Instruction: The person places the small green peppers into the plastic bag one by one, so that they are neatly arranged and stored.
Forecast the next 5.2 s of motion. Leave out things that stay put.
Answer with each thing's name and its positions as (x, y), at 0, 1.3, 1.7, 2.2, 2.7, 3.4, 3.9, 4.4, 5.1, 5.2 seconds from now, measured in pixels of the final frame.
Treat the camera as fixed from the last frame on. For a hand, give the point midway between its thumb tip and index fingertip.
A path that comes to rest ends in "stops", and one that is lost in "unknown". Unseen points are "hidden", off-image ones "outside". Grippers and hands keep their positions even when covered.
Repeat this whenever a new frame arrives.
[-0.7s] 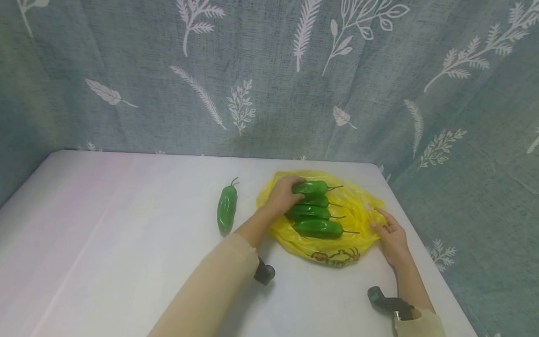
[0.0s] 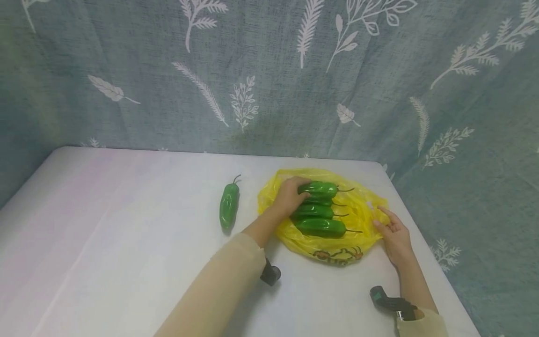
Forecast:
green pepper: (229, 206) (229, 206) (229, 206) (229, 206) (229, 206) (230, 202) (233, 199) (233, 198) (237, 193) (240, 193)
left hand: (302, 186) (291, 181) (279, 183) (262, 186) (241, 192) (229, 199) (224, 198) (225, 196) (230, 193) (233, 194)

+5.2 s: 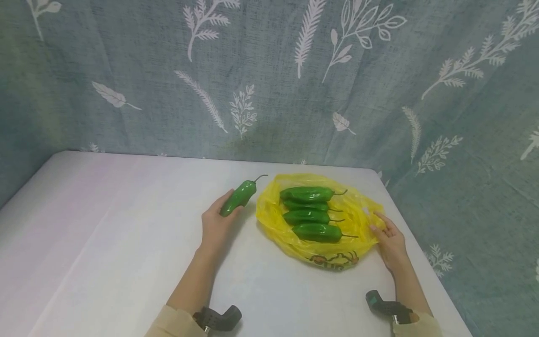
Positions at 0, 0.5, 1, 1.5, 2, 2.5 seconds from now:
green pepper: (239, 197) (248, 198) (263, 201) (281, 197) (300, 197) (314, 205)
left hand: (232, 198) (240, 198) (255, 201) (272, 197) (292, 198) (303, 205)

